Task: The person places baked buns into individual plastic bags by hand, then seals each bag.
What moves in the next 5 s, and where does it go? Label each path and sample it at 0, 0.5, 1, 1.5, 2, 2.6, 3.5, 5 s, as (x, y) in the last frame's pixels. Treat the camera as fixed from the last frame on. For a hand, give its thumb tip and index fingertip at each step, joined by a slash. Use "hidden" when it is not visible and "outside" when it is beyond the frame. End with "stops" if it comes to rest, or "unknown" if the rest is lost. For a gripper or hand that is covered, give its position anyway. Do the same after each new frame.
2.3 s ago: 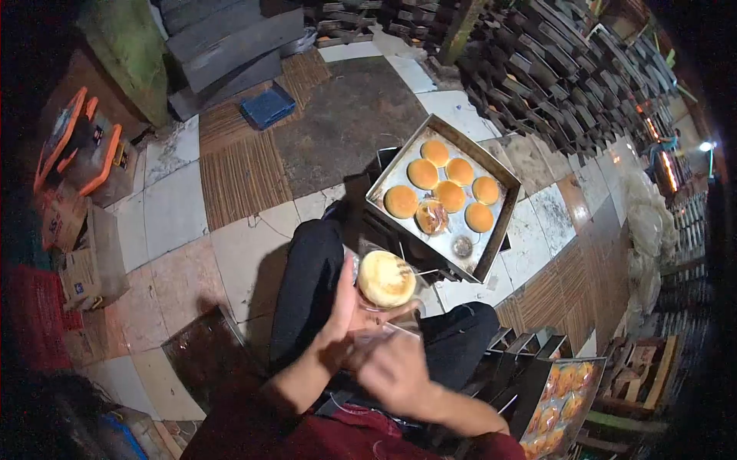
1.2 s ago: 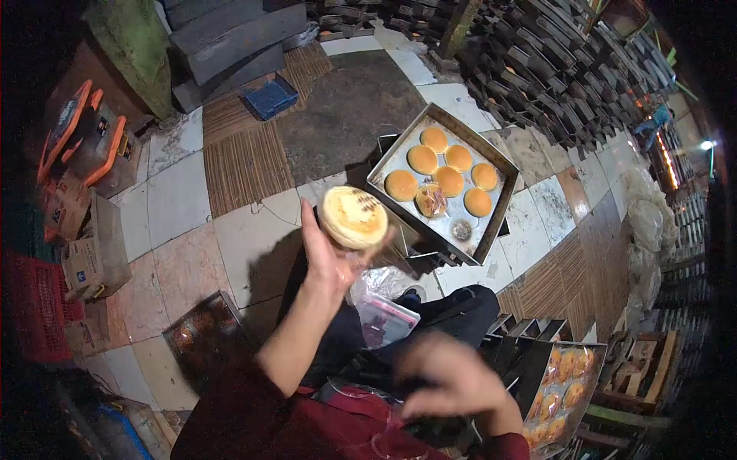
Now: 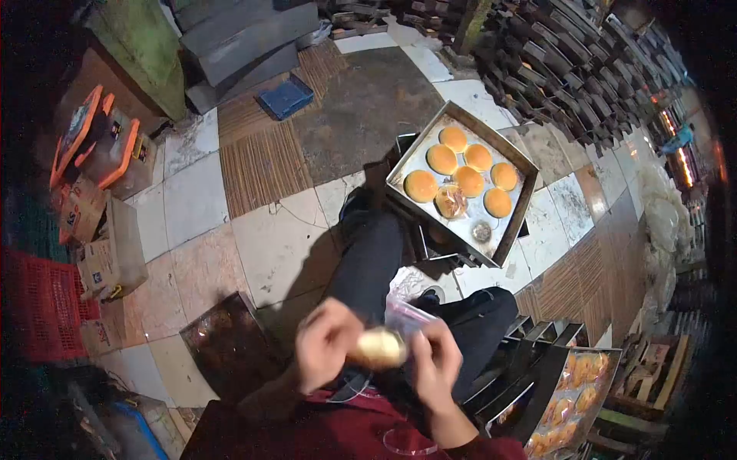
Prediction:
bun in clear plastic bag: (378, 348) (362, 344) (353, 311) (490, 229) stops
round golden bun: (420, 186) (420, 186) (420, 186) (420, 186) (420, 186) (420, 186) (420, 186) (408, 278)
clear printed plastic bag: hidden hidden hidden hidden (397, 323) (405, 316) (383, 211) (415, 273)
left hand: (356, 320)/(352, 323) (355, 298)/(348, 293) (316, 299)/(331, 303) (327, 291)/(335, 286) (359, 301)/(373, 308) (359, 259)/(393, 263) (326, 211)/(355, 225) (406, 252)/(396, 223)
right hand: (415, 336)/(414, 335) (403, 302)/(410, 310) (375, 325)/(383, 294) (448, 300)/(453, 288) (403, 330)/(411, 325) (442, 316)/(440, 311) (446, 174)/(450, 167) (390, 348)/(434, 279)

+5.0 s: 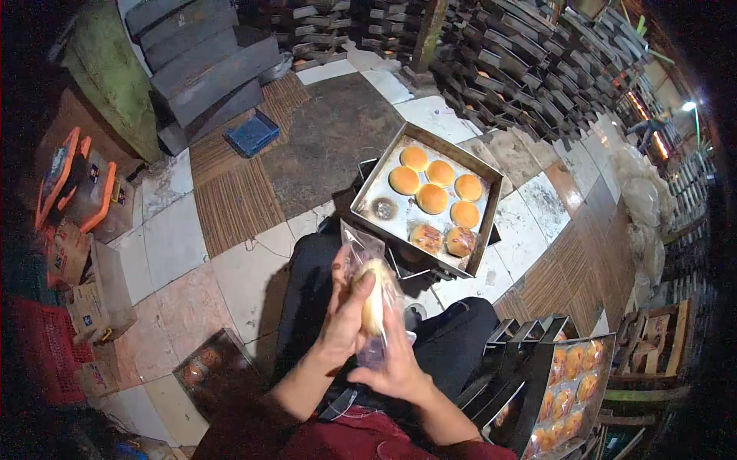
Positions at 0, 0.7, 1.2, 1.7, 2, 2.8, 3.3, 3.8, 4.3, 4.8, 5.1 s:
round golden bun: (374, 299) (336, 264) (326, 254) (340, 350) (342, 339) (343, 340) (346, 322) (393, 201) stops
clear printed plastic bag: (371, 293) (349, 289) (330, 254) (340, 340) (345, 333) (344, 332) (347, 325) (393, 201) stops
clear printed plastic bag: hidden hidden hidden hidden hidden hidden hidden hidden (381, 336) (350, 319) (389, 252)
left hand: (358, 276)/(351, 250) (260, 241)/(310, 213) (281, 256)/(314, 246) (276, 325)/(280, 319) (307, 309)/(304, 315) (310, 294)/(311, 299) (304, 323)/(303, 331) (283, 314)/(300, 313) (361, 332)/(375, 332) (299, 268)/(353, 288) (350, 255)/(350, 264)
right hand: (356, 365)/(389, 297) (372, 354)/(376, 340) (397, 427)/(396, 373) (337, 346)/(350, 327) (359, 312)/(358, 317) (351, 304)/(350, 301) (362, 330)/(375, 323) (405, 229)/(422, 202) (377, 360)/(373, 345) (397, 345)/(385, 338) (446, 247)/(438, 241)

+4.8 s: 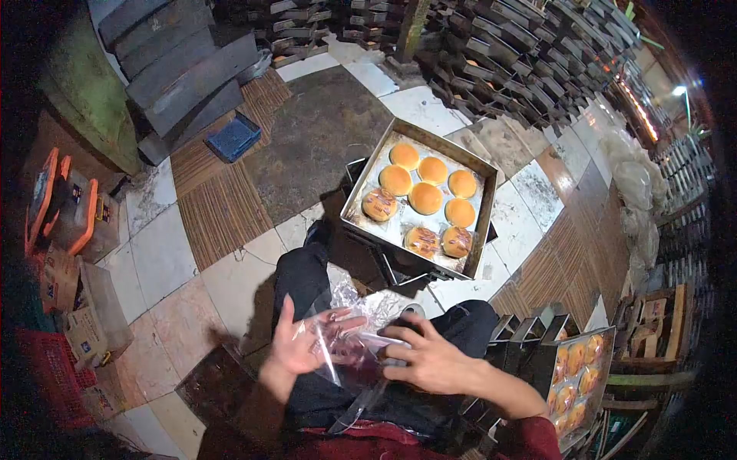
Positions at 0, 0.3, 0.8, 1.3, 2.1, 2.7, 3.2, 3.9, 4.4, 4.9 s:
round golden bun: (459, 213) (459, 213) (456, 211) (442, 236) (465, 295) (362, 307) (341, 268) (412, 310) (339, 365) (349, 391)
clear printed plastic bag: (351, 348) (384, 305) (344, 267) (389, 276) (444, 266) (356, 293) (355, 272) (407, 310) (341, 352) (351, 379)
left hand: (292, 298)/(351, 314) (344, 275)/(345, 285) (317, 214)/(338, 229) (368, 244)/(371, 248) (330, 309)/(290, 267) (329, 300)/(376, 292) (272, 306)/(326, 252) outside/(449, 452) (310, 346)/(305, 349) (329, 356)/(323, 354)
right hand: (402, 373)/(389, 366) (449, 267)/(440, 261) (459, 196)/(469, 208) (462, 218)/(451, 211) (468, 335)/(479, 311) (362, 413)/(374, 364) (383, 376)/(388, 364) (419, 353)/(426, 292) (347, 341)/(347, 346) (369, 350)/(374, 353)

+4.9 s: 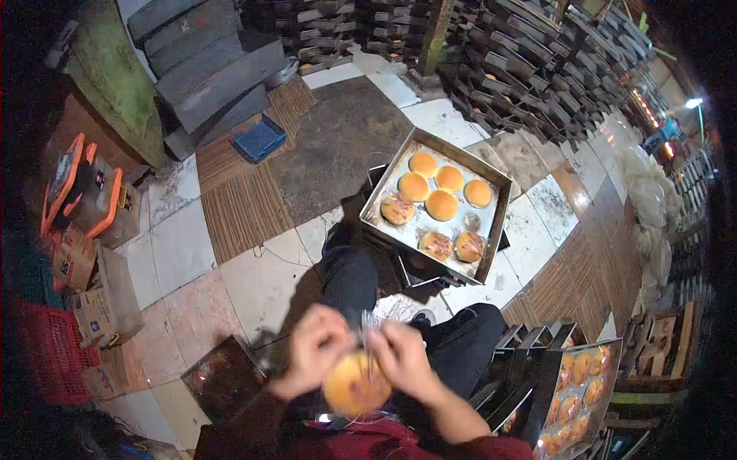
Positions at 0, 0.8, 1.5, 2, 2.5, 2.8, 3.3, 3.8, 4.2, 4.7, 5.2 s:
round golden bun: (356, 384) (467, 215) (466, 215) (466, 215) (466, 215) (466, 215) (468, 217) (477, 225) stops
round golden bun: (440, 205) (440, 205) (440, 205) (440, 205) (440, 205) (440, 205) (440, 205) (430, 200) (461, 221) (413, 300) (388, 296)
clear printed plastic bag: (358, 375) (467, 215) (466, 215) (466, 215) (466, 215) (466, 215) (468, 217) (477, 225) stops
clear printed plastic bag: hidden hidden (386, 353) (380, 338) (410, 223) (400, 224) (354, 202) (375, 204) (415, 224) (404, 276) (383, 291)
left hand: (340, 335)/(336, 333) (276, 323)/(284, 314) (340, 337)/(350, 337) (335, 293)/(361, 287) (358, 236)/(375, 229) (366, 228)/(368, 235) (326, 205)/(337, 223) (339, 202)/(357, 215) (373, 224)/(375, 230) (368, 264)/(364, 238) (364, 285)/(396, 270)
right hand: (379, 331)/(384, 335) (500, 239)/(508, 219) (386, 361)/(399, 356) (429, 330)/(427, 325) (448, 210)/(446, 211) (438, 208)/(437, 207) (464, 221)/(464, 206) (427, 198)/(442, 194) (476, 203)/(466, 201) (401, 351)/(435, 303) (395, 358)/(408, 308)

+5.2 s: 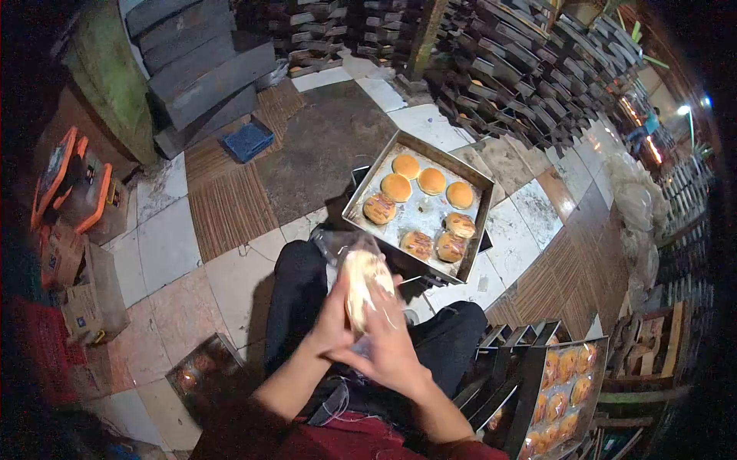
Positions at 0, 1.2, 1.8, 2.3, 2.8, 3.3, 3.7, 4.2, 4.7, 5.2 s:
round golden bun: (367, 285) (360, 257) (339, 350) (349, 374) (327, 301) (341, 294) (437, 190) (430, 197) stops
clear printed plastic bag: (362, 279) (364, 256) (343, 346) (353, 381) (327, 298) (341, 296) (437, 190) (430, 197) stops
clear printed plastic bag: hidden hidden hidden hidden hidden hidden hidden (367, 346) (352, 307) (372, 213)
left hand: (343, 273)/(376, 261) (340, 284)/(376, 272) (310, 309)/(305, 310) (321, 367)/(313, 367) (290, 289)/(290, 289) (270, 312)/(278, 309) (261, 340)/(269, 337) (273, 305)/(294, 306) (291, 258)/(345, 274) (337, 224)/(335, 231)
right hand: (374, 346)/(386, 296) (398, 374)/(431, 307) (353, 312)/(347, 318) (374, 374)/(381, 371) (367, 281)/(369, 299) (355, 304)/(360, 267) (396, 311)/(395, 290) (366, 360)/(375, 354) (403, 320)/(399, 315) (420, 196)/(416, 186)

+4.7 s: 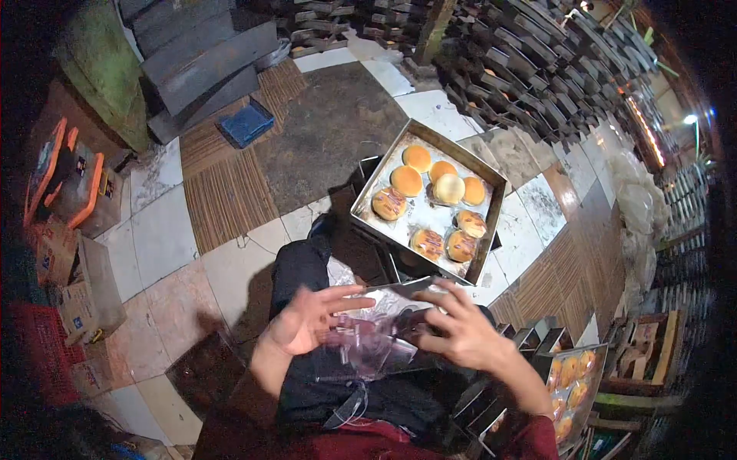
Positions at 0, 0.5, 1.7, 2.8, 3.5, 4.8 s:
round golden bun: (405, 181) (405, 181) (405, 181) (466, 314) (406, 319) (445, 326)
clear printed plastic bag: (374, 333) (393, 222) (354, 167) (453, 287) (402, 311) (444, 327)
left hand: (306, 283)/(364, 292) (352, 232)/(349, 240) (319, 178)/(334, 187) (455, 353)/(432, 283) (404, 348)/(376, 281) (419, 386)/(434, 358)
right hand: (427, 346)/(424, 341) (446, 207)/(444, 195) (405, 177)/(411, 182) (437, 393)/(460, 334) (373, 412)/(404, 317) (446, 362)/(468, 282)

